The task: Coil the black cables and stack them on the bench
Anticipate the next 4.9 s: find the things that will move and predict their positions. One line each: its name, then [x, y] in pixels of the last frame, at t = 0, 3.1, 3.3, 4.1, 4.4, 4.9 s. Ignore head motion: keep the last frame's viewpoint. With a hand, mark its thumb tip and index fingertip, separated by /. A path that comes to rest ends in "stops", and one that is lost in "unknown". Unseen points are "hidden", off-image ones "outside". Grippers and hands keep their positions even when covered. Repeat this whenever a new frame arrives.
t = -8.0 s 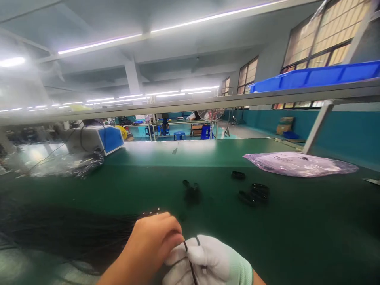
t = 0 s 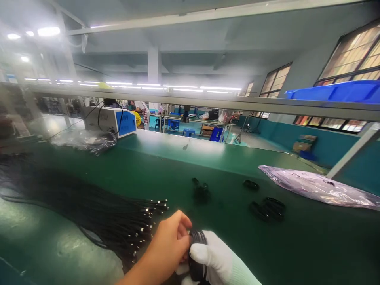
black cable: [198, 255] [217, 245] [214, 244] [202, 242] [200, 238] [197, 236]
left hand: [186, 237]/[190, 229] [197, 237]/[193, 244] [196, 229]/[201, 217] [199, 227]/[201, 222] [197, 233]/[192, 231] [186, 229]/[192, 225]

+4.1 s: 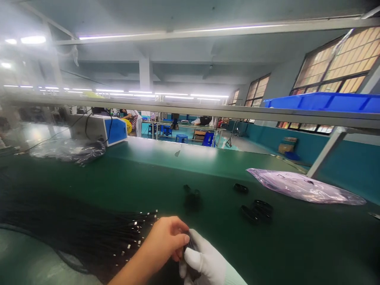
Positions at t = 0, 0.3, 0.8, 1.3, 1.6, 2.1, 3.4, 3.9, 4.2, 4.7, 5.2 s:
black cable: [190, 255] [188, 250] [184, 249] [190, 251] [220, 211] [237, 203] [234, 202] stops
bunch of black rubber bands: hidden hidden hidden hidden hidden hidden [180, 238] [186, 242] [186, 244] hidden hidden
left hand: [187, 238]/[190, 232] [186, 244]/[182, 243] [175, 242]/[181, 237] [177, 228]/[181, 221] [167, 234]/[169, 233] [184, 210]/[187, 210] [188, 233]/[184, 235] [186, 232]/[183, 242] [188, 242]/[182, 247] [173, 239]/[173, 242] [182, 223]/[183, 224]
right hand: [181, 255]/[178, 238] [184, 267]/[176, 243] [184, 270]/[175, 244] [197, 249]/[178, 239] [213, 212]/[214, 205] [227, 200]/[231, 196] [199, 234]/[194, 232] [192, 239]/[189, 244] [190, 237]/[187, 239] [201, 229]/[200, 236] [206, 226]/[199, 226]

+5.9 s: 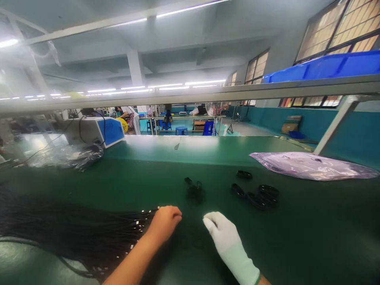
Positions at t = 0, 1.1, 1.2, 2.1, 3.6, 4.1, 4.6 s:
left hand: [178, 216]/[180, 219] [193, 242]/[199, 244] [194, 243]/[200, 245] [186, 243]/[191, 249] [186, 239]/[192, 244] unknown
right hand: [208, 218]/[205, 224] [196, 235]/[198, 241] [196, 235]/[198, 242] [193, 237]/[197, 248] [195, 235]/[198, 249] unknown

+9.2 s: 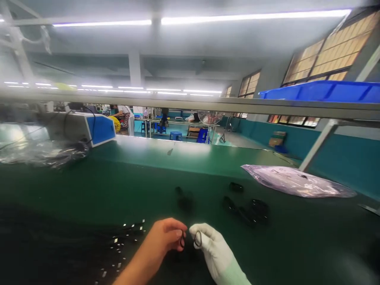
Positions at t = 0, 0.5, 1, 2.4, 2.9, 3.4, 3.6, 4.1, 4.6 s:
left hand: [183, 233]/[184, 231] [184, 223]/[189, 223] [187, 209]/[188, 211] [178, 232]/[178, 233] [186, 236]/[190, 232] [176, 229]/[179, 226] [182, 236]/[185, 238] [169, 218]/[172, 222] [177, 218]/[178, 221]
right hand: [197, 232]/[191, 234] [208, 233]/[201, 229] [207, 231]/[200, 223] [207, 228]/[200, 223] unknown

